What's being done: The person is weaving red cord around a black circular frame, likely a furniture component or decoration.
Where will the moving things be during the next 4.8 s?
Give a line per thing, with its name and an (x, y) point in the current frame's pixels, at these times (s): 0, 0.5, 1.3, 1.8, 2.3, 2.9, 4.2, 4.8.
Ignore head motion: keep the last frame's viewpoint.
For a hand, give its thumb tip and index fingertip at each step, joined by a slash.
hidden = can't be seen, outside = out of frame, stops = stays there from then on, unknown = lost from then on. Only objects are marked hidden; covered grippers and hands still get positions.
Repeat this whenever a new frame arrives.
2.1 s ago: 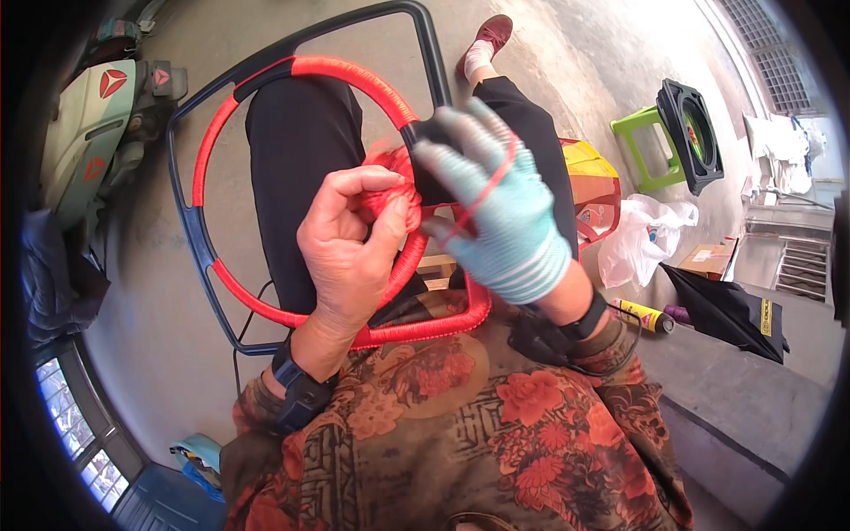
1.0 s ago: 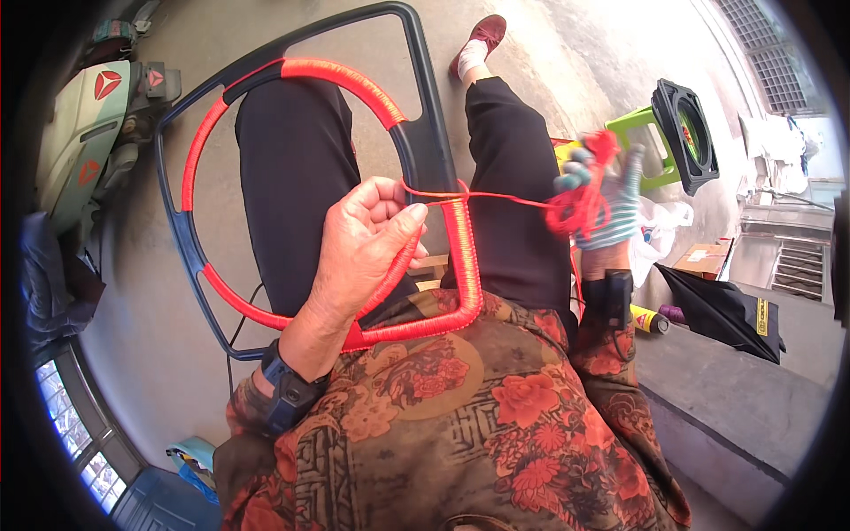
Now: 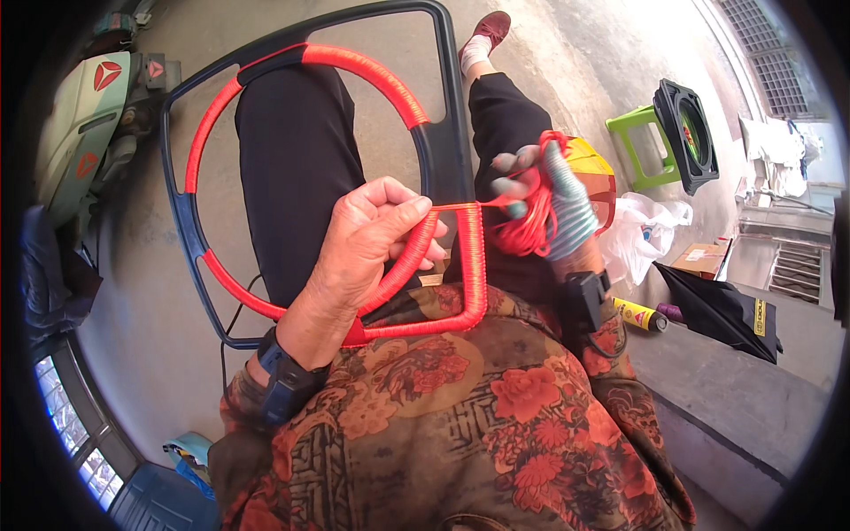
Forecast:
bundle of red cord: (531, 207) (629, 207) (380, 150) (381, 141) (395, 146) (557, 204) (613, 193) (388, 158)
left hand: (418, 196)/(419, 204) (427, 195)/(431, 196) (416, 194)/(423, 170) (410, 176)/(420, 165) (418, 177)/(436, 172) (430, 196)/(420, 152) (419, 189)/(424, 196) (384, 171)/(388, 143)
right hand: (564, 140)/(537, 157) (650, 159)/(635, 161) (460, 194)/(450, 180) (493, 155)/(482, 157) (469, 189)/(474, 155) (571, 184)/(534, 155) (617, 189)/(604, 175) (474, 159)/(499, 93)

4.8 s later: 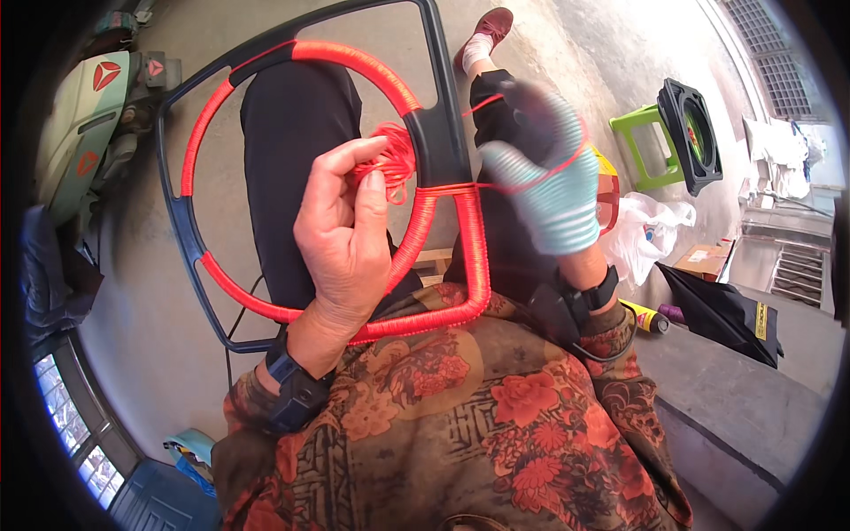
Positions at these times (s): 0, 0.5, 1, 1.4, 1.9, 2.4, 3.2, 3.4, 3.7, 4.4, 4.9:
bundle of red cord: (385, 159) (516, 176) (550, 193) (522, 193) (538, 185) (360, 130) (583, 164) (612, 193) (531, 185) (611, 176) (678, 193)
left hand: (381, 173)/(385, 144) (403, 181)/(398, 173) (418, 179)/(420, 180) (406, 174)/(414, 181) (425, 189)/(425, 194) (398, 171)/(412, 159) (427, 189)/(426, 187) (426, 183)/(424, 168) (426, 189)/(423, 176) (426, 191)/(426, 200) (416, 184)/(423, 190)
right hand: (474, 160)/(500, 92) (538, 175)/(538, 153) (551, 156)/(534, 158) (552, 134)/(533, 160) (538, 131)/(523, 148) (502, 137)/(494, 134) (654, 166)/(617, 140) (663, 157)/(602, 155) (504, 196)/(504, 187) (642, 142)/(617, 145) (697, 168)/(683, 164)

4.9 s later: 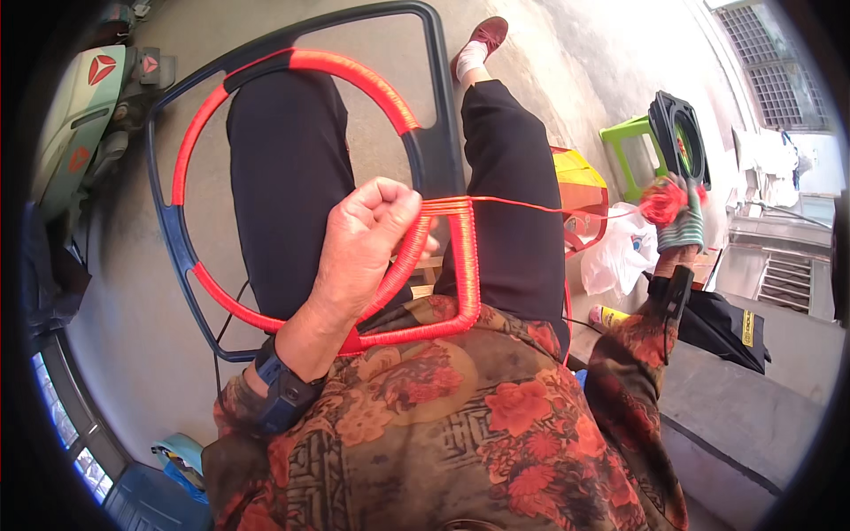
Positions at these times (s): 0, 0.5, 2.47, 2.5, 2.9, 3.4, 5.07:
bundle of red cord: (665, 202) (398, 213) (532, 197) (534, 193) (349, 149) (357, 159) (642, 199)
left hand: (407, 197)/(414, 203) (412, 202)/(414, 184) (408, 193)/(412, 200) (406, 191)/(413, 199) (382, 179)/(397, 171) (397, 172)/(412, 171) (408, 190)/(414, 198)
right hand: (684, 177)/(671, 174) (448, 196)/(454, 141) (526, 142)/(511, 159) (521, 147)/(514, 156) (484, 168)/(477, 146) (445, 195)/(432, 177) (669, 182)/(653, 170)

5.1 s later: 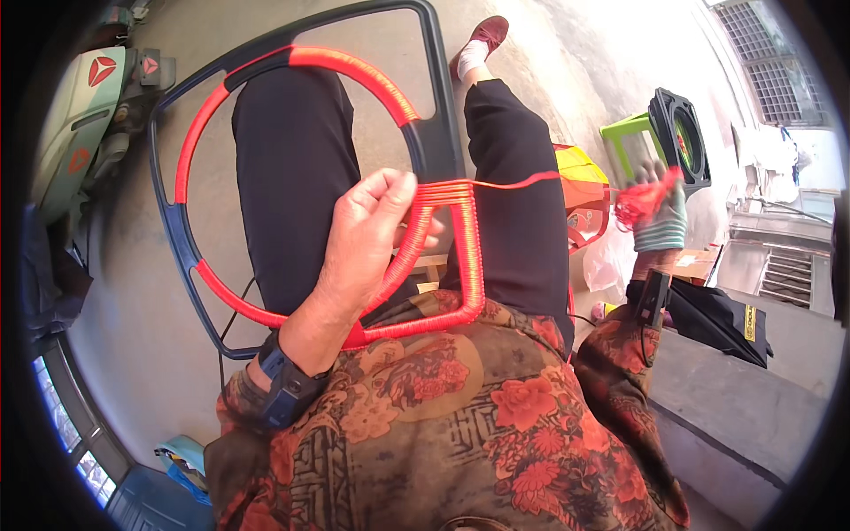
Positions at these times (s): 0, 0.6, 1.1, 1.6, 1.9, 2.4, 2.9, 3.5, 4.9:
black plastic frame with red-wrapped ring: (305, 183) (299, 187) (299, 188) (305, 186) (303, 185) (307, 187) (314, 195) (320, 192) (298, 193)
bundle of red cord: (645, 198) (376, 160) (508, 182) (553, 200) (511, 204) (502, 177) (500, 197) (513, 213) (378, 155)
left hand: (419, 186)/(424, 193) (383, 179)/(379, 151) (419, 190)/(409, 188) (428, 191)/(426, 200) (425, 188)/(422, 175) (431, 200)/(426, 192) (425, 199)/(426, 210) (424, 198)/(424, 205) (406, 192)/(415, 174)
right hand: (671, 181)/(656, 170) (481, 154)/(502, 97) (531, 178)/(537, 164) (555, 160)/(539, 148) (508, 168)/(491, 181) (469, 166)/(481, 184) (466, 197)/(472, 208) (525, 154)/(506, 169) (468, 176)/(466, 169)

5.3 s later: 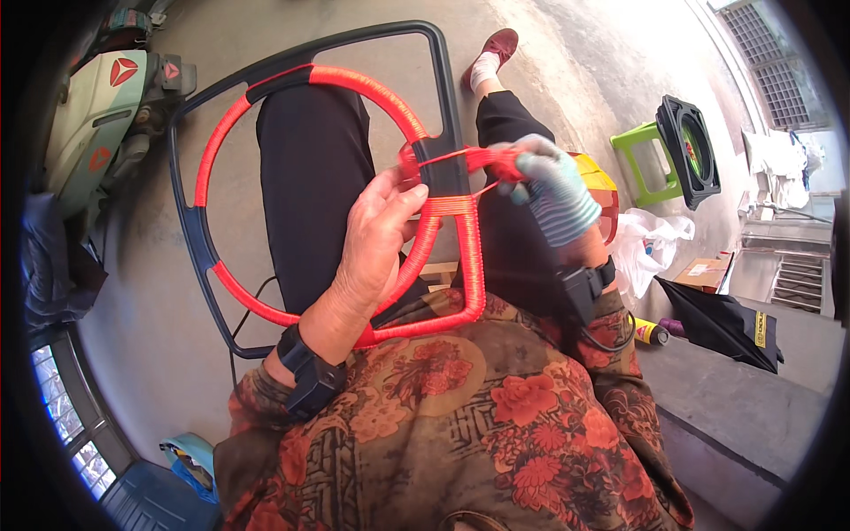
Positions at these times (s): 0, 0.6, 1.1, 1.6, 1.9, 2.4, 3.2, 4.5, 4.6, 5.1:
bundle of red cord: (489, 162) (613, 214) (505, 206) (555, 243) (658, 228) (411, 205) (479, 203) (520, 211) (520, 213) (505, 127)
left hand: (420, 188)/(427, 166) (430, 194)/(426, 172) (431, 199)/(429, 187) (428, 194)/(424, 196) (438, 198)/(436, 207) (427, 196)/(435, 189) (417, 186)/(415, 179) (416, 185)/(421, 192) (422, 189)/(424, 194) (386, 162)/(429, 170)
right hand: (515, 160)/(505, 163) (584, 191)/(569, 163) (481, 195)/(486, 203) (546, 199)/(540, 212) (692, 202)/(683, 210) (455, 240)/(449, 194) (512, 202)/(515, 181) (558, 143)/(546, 172) (558, 147)/(548, 175) (512, 147)/(510, 123)

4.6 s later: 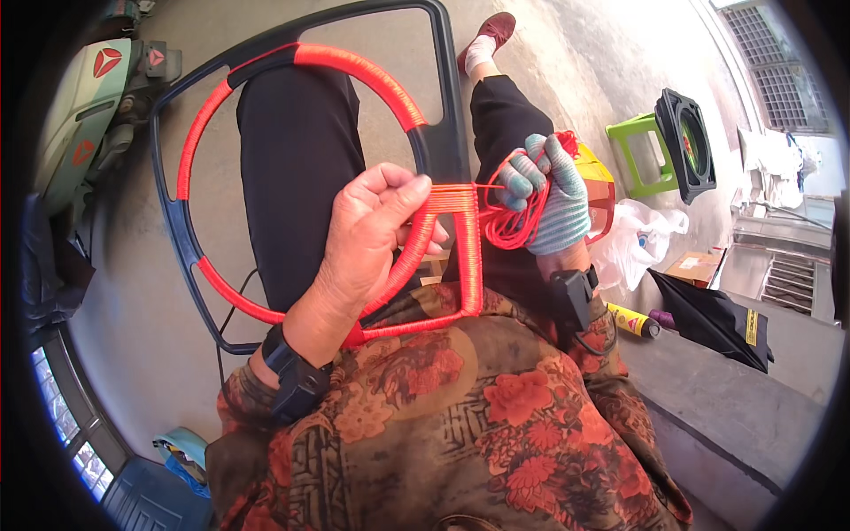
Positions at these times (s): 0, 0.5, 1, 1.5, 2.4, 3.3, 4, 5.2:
bundle of red cord: (521, 206) (510, 115) (368, 131) (609, 193) (564, 209) (402, 177) (537, 180) (524, 202)
left hand: (418, 179)/(420, 184) (380, 149)/(425, 158) (404, 169)/(415, 156) (416, 170)/(423, 149) (426, 180)/(423, 186) (424, 177)/(424, 163) (419, 170)/(420, 167) (422, 170)/(423, 176)
right hand: (563, 138)/(551, 168) (516, 137)/(515, 112) (455, 176)/(444, 170) (652, 142)/(611, 115) (603, 146)/(566, 167) (456, 165)/(476, 103) (560, 163)/(561, 163) (550, 126)/(536, 154)

